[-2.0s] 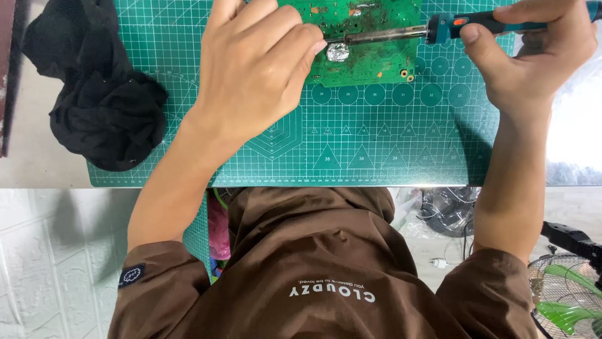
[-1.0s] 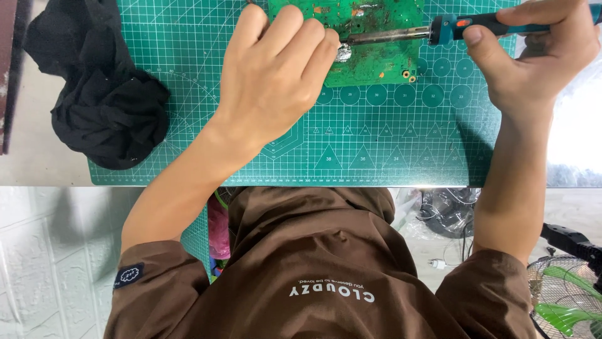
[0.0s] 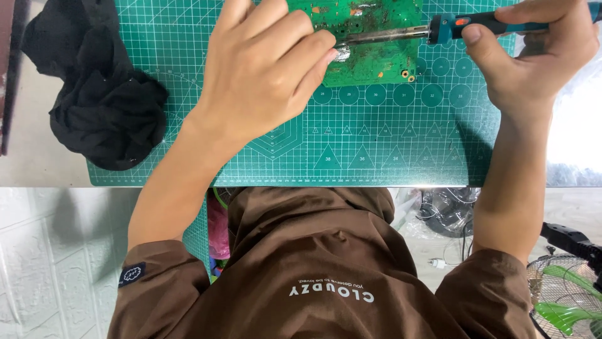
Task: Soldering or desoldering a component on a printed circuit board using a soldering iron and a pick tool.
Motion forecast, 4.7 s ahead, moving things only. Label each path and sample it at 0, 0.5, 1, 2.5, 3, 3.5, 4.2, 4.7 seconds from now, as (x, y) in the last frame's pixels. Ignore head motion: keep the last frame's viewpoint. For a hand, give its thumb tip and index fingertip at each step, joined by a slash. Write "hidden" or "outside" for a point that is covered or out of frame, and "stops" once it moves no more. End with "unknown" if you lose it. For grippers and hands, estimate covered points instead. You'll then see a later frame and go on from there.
black tweezers: hidden hidden hidden (301, 46) (289, 44) (283, 42) (287, 44) (293, 45)
left hand: (338, 37)/(320, 46) (326, 32)/(310, 44) (328, 34)/(312, 47) (315, 37)/(307, 50) (308, 33)/(300, 60) (304, 32)/(295, 56) (309, 34)/(304, 55) (307, 42)/(306, 51)

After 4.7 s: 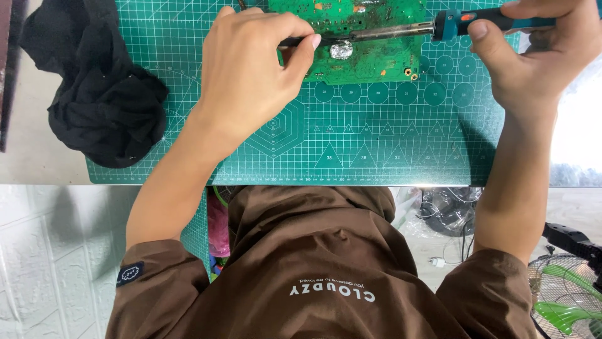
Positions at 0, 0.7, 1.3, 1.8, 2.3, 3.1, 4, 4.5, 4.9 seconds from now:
soldering iron with teal and black handle: (457, 24) (457, 24) (462, 22) (465, 16) (464, 19) (459, 24) (460, 22) (451, 19) (440, 32)
black tweezers: (296, 41) (299, 47) (301, 29) (321, 33) (325, 39) hidden hidden hidden hidden
left hand: (311, 38)/(310, 48) (308, 44)/(299, 60) (307, 20)/(293, 46) (338, 33)/(324, 55) (329, 32)/(331, 49) (317, 26)/(315, 53) (334, 25)/(324, 32) (338, 35)/(330, 41) (339, 34)/(334, 39)
right hand: (476, 28)/(515, 15) (475, 29)/(511, 15) (483, 22)/(517, 14) (493, 7)/(518, 2) (492, 10)/(514, 5) (482, 18)/(511, 12) (485, 14)/(515, 12) (472, 2)/(474, 4) (456, 19)/(465, 29)

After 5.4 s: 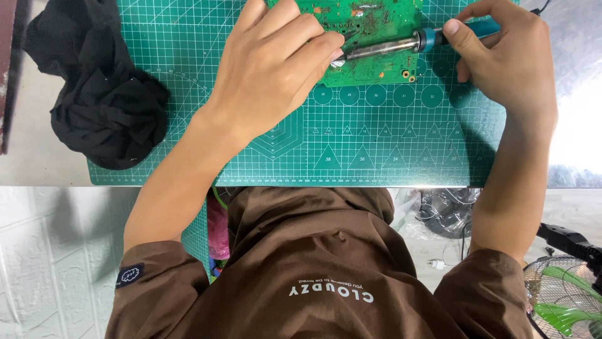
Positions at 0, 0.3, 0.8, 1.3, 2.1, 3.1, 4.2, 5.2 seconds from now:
soldering iron with teal and black handle: (435, 38) (432, 43) (457, 35) (487, 15) (445, 43) (439, 56) (443, 46) (441, 50)
crumpled silver foil lump: (337, 60) (336, 61) (334, 52) (336, 38) (329, 48) (334, 47) (334, 47) (332, 51)
left hand: (333, 38)/(332, 40) (336, 38)/(330, 45) (332, 27)/(322, 39) (324, 20)/(318, 33) (329, 21)/(321, 31) (340, 26)/(327, 30) stops
right hand: (448, 24)/(456, 27) (443, 34)/(454, 33) (466, 19)/(479, 31) outside/(510, 6) (451, 24)/(456, 31) (440, 70)/(453, 47) (454, 51)/(454, 34) (446, 59)/(453, 37)

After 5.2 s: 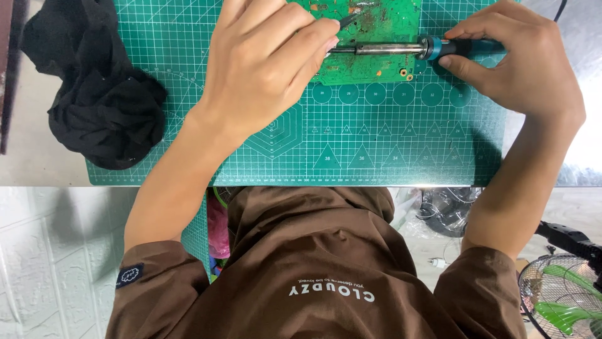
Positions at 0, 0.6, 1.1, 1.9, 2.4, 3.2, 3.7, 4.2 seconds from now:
soldering iron with teal and black handle: (440, 48) (441, 46) (441, 46) (440, 51) (484, 42) (457, 40) stops
black tweezers: (342, 24) (343, 26) (346, 31) (317, 41) (332, 28) (321, 21) (307, 35) (307, 35)
left hand: (335, 23)/(323, 34) (334, 26)/(326, 36) (338, 33)/(328, 39) (341, 40)/(333, 44) (324, 28)/(312, 38) (314, 25)/(304, 23) (301, 34)/(289, 42) (300, 31)/(289, 44)
right hand: (445, 58)/(452, 35) (445, 60)/(454, 30) (444, 59)/(450, 30) (441, 57)/(453, 37) (486, 54)/(498, 26) (459, 48)/(472, 27) stops

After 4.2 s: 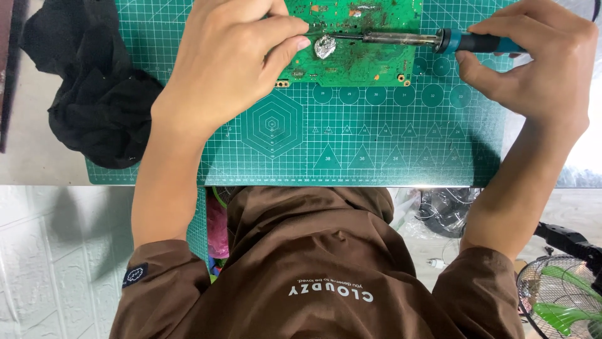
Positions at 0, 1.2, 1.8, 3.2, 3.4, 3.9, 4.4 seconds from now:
soldering iron with teal and black handle: (460, 41) (454, 46) (444, 43) stops
black tweezers: (311, 34) (322, 25) hidden hidden hidden hidden (316, 36)
left hand: (304, 31)/(293, 43) (314, 13)/(299, 35) (325, 19)/(303, 55) (329, 23)/(309, 66) (329, 26)/(311, 66) (336, 27)/(315, 51) (333, 27)/(305, 57)
right hand: (462, 48)/(477, 27) (457, 51)/(470, 31) (442, 50)/(458, 31) (446, 51)/(463, 39) stops

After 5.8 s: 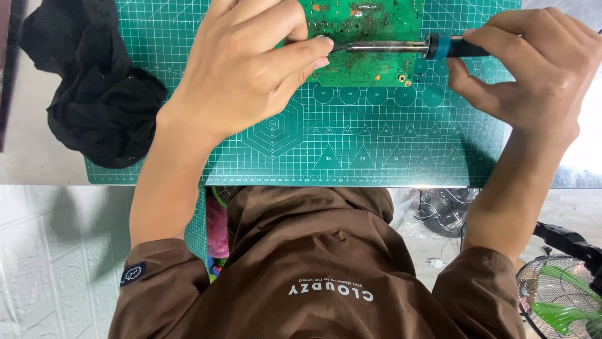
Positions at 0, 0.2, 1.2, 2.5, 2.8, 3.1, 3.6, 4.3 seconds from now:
black tweezers: (332, 51) (333, 52) (334, 53) (328, 47) (332, 45) (331, 48) (332, 40) (328, 32)
left hand: (327, 41)/(317, 54) (328, 42)/(322, 55) (329, 44)/(315, 58) (322, 33)/(312, 45) (322, 32)/(312, 45) (317, 22)/(313, 46) (314, 17)/(310, 45) (317, 19)/(309, 31)

